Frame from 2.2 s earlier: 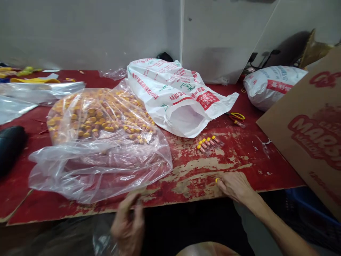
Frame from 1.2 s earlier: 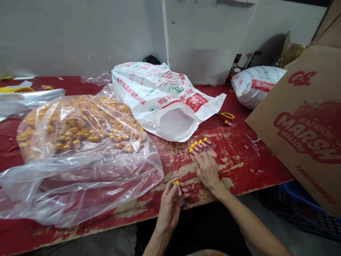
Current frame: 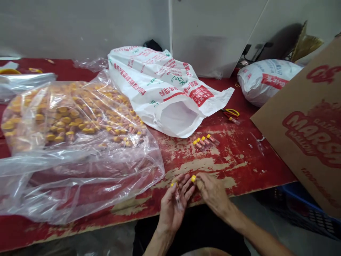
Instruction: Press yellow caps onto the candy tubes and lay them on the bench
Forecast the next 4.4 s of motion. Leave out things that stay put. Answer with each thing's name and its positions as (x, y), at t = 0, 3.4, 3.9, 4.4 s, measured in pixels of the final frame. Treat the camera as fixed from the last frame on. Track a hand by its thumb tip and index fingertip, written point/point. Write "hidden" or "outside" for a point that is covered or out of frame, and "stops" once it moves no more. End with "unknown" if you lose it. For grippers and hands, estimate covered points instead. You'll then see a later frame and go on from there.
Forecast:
yellow-capped candy tube: (204, 144) hidden hidden (189, 197)

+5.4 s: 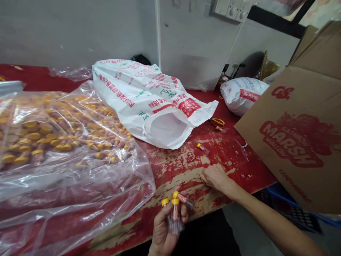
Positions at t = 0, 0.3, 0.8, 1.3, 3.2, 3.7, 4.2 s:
yellow-capped candy tube: (168, 212) (170, 205) (156, 219) (139, 246) hidden hidden hidden
yellow-capped candy tube: (175, 214) (176, 207) (163, 219) (150, 238) hidden hidden hidden
yellow-capped candy tube: (183, 199) (183, 194) (176, 194) (174, 196) hidden hidden hidden
yellow-capped candy tube: (203, 149) (203, 149) (203, 149) (203, 149) (200, 175) (197, 178) (192, 182)
left hand: (175, 203)/(177, 186) (176, 198)/(179, 183) (164, 206)/(165, 200) (145, 232)/(149, 214) unknown
right hand: (204, 174)/(208, 181) (204, 176)/(205, 183) (174, 199)/(171, 193) (157, 226)/(159, 209) (196, 176)/(204, 184) (193, 175)/(192, 173) (198, 185)/(192, 185)

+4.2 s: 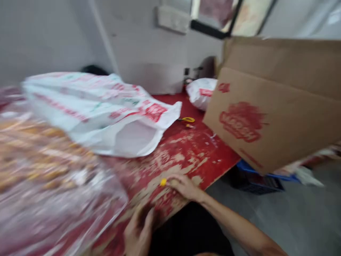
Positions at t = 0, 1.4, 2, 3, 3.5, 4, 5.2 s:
yellow-capped candy tube: hidden hidden hidden hidden hidden outside (142, 211)
right hand: (165, 184)/(162, 186) (134, 231)/(127, 238) (136, 228)/(126, 239) unknown

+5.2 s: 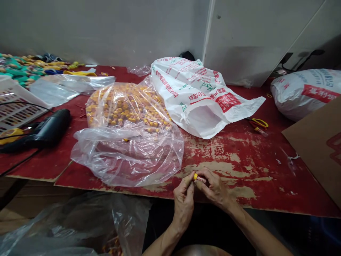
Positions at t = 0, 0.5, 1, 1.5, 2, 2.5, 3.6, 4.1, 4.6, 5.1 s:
yellow-capped candy tube: (200, 178) (211, 158) (232, 146) hidden hidden hidden (235, 149) stops
yellow cap with candy stick: hidden hidden hidden hidden (126, 143) hidden (193, 169) (201, 173) (201, 175) (199, 179)
clear plastic tube: hidden hidden hidden hidden hidden hidden (205, 170) (217, 168) (211, 172) (206, 178)
left hand: (195, 184)/(197, 173) (153, 164)/(157, 160) (131, 137)/(133, 140) (128, 142)/(130, 144) (128, 141)/(123, 142) unknown
right hand: (199, 181)/(195, 178) (212, 159)/(210, 157) (231, 145)/(229, 139) (205, 118)/(207, 115) (206, 115)/(209, 113) (204, 121)/(206, 118) (205, 170)/(199, 162) (220, 167)/(220, 160) (213, 175)/(213, 167) (208, 175)/(210, 180)

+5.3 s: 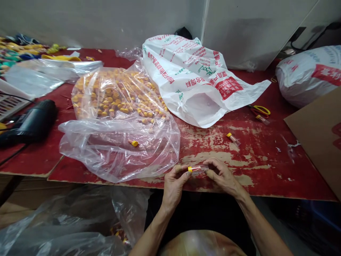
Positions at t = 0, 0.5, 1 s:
right hand: (205, 169)/(203, 165) (205, 165)/(208, 174) (208, 166)/(207, 172)

